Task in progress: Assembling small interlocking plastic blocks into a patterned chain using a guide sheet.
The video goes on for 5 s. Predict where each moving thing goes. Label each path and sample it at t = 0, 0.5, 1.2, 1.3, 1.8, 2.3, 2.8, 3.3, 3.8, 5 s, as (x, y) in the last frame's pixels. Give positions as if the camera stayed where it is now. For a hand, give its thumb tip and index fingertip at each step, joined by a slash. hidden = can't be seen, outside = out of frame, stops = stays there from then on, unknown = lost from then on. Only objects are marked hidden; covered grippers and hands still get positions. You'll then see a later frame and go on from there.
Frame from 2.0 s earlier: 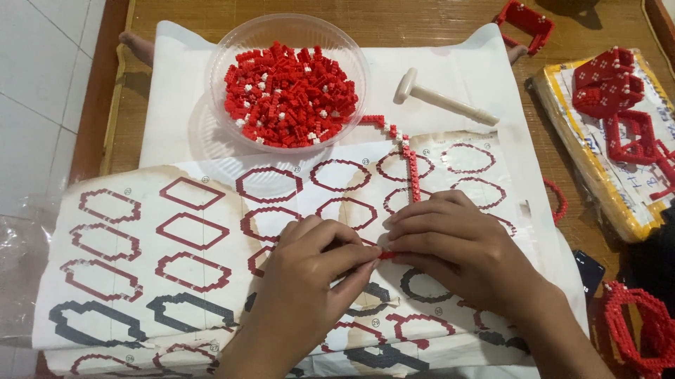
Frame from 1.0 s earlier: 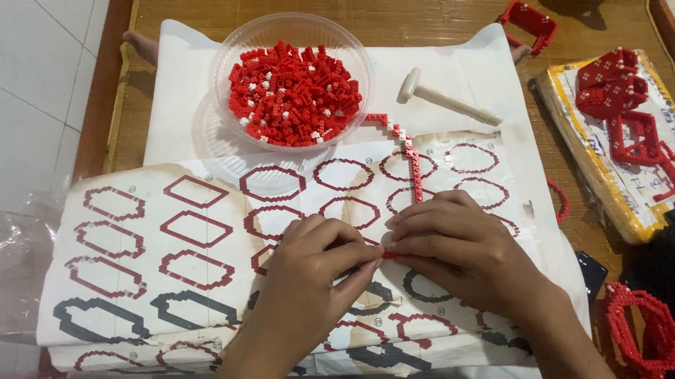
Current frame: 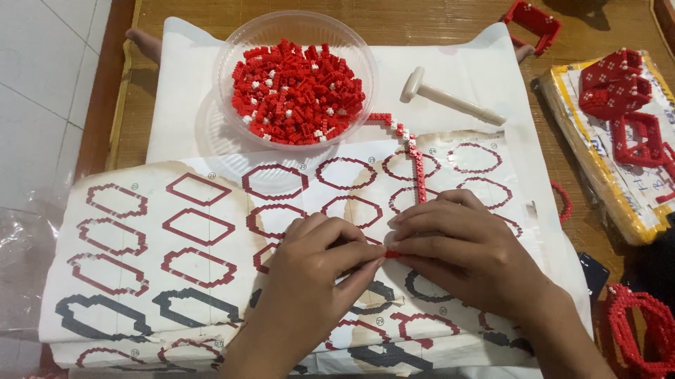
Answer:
small white plastic mallet: (448, 100) (448, 100) (448, 100) (448, 100) (444, 90) (452, 231) (455, 230) (468, 203) (490, 95) (458, 82)
left hand: (380, 259)/(385, 253) (380, 260)/(385, 250) (379, 260)/(383, 251) (378, 259)/(382, 253) (377, 257)/(381, 249) (372, 253)/(373, 242) (370, 253)/(372, 244) (369, 253)/(374, 247) (368, 254)/(372, 248) (332, 236)/(343, 229)
right hand: (398, 259)/(394, 246) (396, 259)/(399, 257) (403, 289)/(394, 259) (425, 282)/(395, 247) (449, 87)/(443, 73) (467, 233)/(432, 226) (466, 232)/(432, 233) (478, 208)/(447, 198) (479, 103)/(470, 81) (457, 64)/(457, 67)

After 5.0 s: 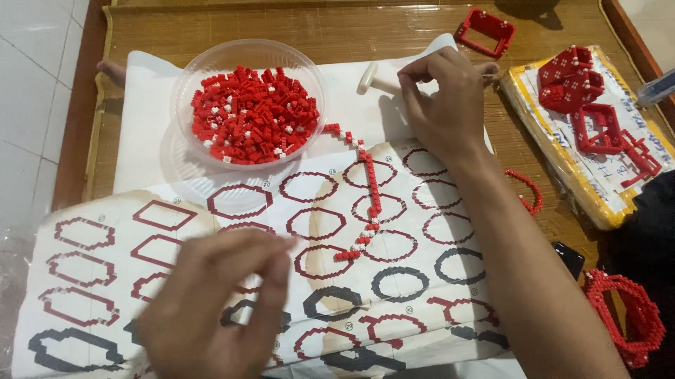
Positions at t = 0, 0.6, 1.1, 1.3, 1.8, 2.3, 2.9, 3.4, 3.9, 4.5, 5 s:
small red block: hidden hidden hidden (302, 128) (325, 254) (334, 253) (336, 253) (335, 253) (335, 254) (325, 257) (319, 259)
left hand: (278, 248)/(290, 241) (264, 116)/(277, 109) (301, 118)/(296, 114) (314, 143)/(297, 134) (320, 267)/(323, 247) (326, 264)/(330, 250) (318, 267)/(330, 253) (318, 269)/(328, 249) (314, 276)/(328, 255) (316, 269)/(329, 242) (314, 266)/(323, 241)
right hand: (405, 77)/(405, 79) (412, 83)/(401, 82) (412, 83)/(400, 78) (414, 82)/(398, 82) (352, 213)/(347, 211) (336, 255)/(340, 251) (336, 256)/(343, 253) (337, 257)/(344, 254) (423, 165)/(408, 172) (521, 131)/(507, 116) (473, 144)/(463, 130)

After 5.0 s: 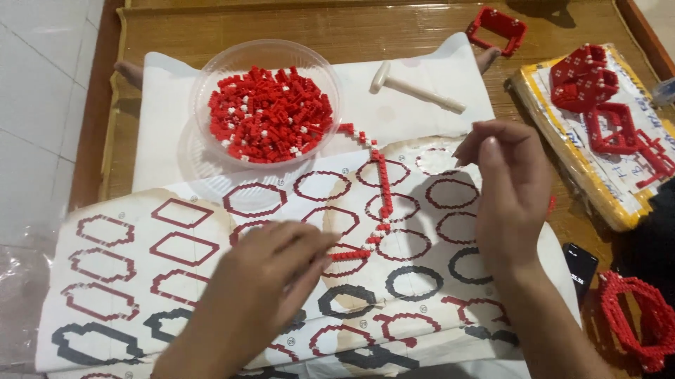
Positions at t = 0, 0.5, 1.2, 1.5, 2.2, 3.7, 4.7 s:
small red block: hidden hidden (304, 248) (316, 259) (310, 259) (324, 256) (321, 255)
left hand: (328, 264)/(337, 240) (290, 137)/(282, 125) (304, 263)/(309, 240) (312, 268)/(316, 260) (309, 270)/(308, 253) (320, 262)/(324, 248) (317, 259)/(322, 250)
right hand: (488, 143)/(478, 130) (449, 162)/(447, 148) (460, 157)/(458, 145) (464, 156)/(464, 144) (458, 157)/(458, 146) (335, 260)/(329, 255) (339, 261)/(336, 261)

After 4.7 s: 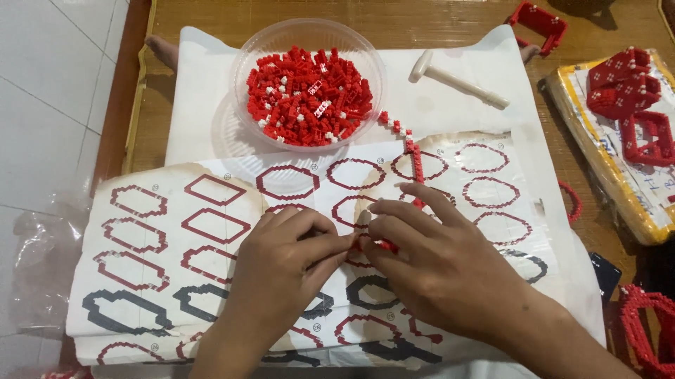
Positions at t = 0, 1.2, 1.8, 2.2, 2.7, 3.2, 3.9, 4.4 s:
small white plastic mallet: (456, 82) (407, 238) (437, 235) (461, 212) (448, 84) stops
left hand: (349, 248)/(355, 239) (346, 259)/(349, 213) (357, 249)/(360, 237) (356, 248)/(361, 236) (356, 250)/(361, 238) (357, 250)/(359, 240) (227, 208)/(236, 201) (323, 97)/(332, 83)
right hand: (376, 251)/(372, 251) (416, 235)/(387, 234) (445, 237)/(419, 232) (465, 214)/(446, 210) (438, 80)/(437, 73) (442, 83)/(438, 75) stops

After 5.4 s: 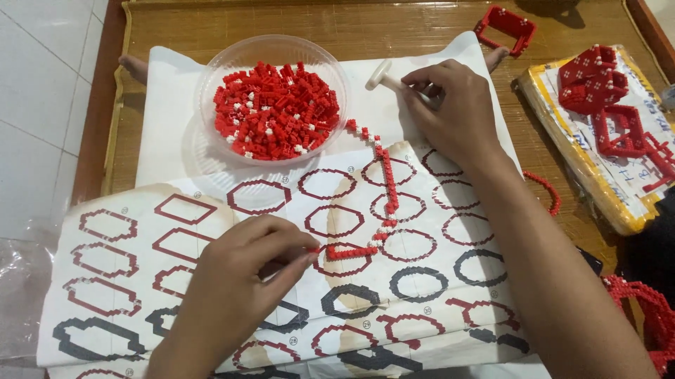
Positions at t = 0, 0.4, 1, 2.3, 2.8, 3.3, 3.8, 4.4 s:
small red block: (316, 249) (312, 252) (325, 248) (328, 250) (331, 252) (332, 246) (326, 242) (327, 239)
left hand: (312, 256)/(317, 253) (309, 258)/(313, 242) (316, 254)/(320, 242) (318, 256)/(321, 248) (316, 257)/(319, 251) (319, 255)/(328, 242) (318, 248)/(322, 240) (319, 246)/(320, 238)
right hand: (405, 90)/(403, 82) (420, 72)/(417, 56) (335, 259)/(331, 248) (335, 259)/(333, 248) (335, 258)/(332, 249) (334, 261)/(340, 243) (573, 118)/(553, 135) (552, 122)/(539, 130)

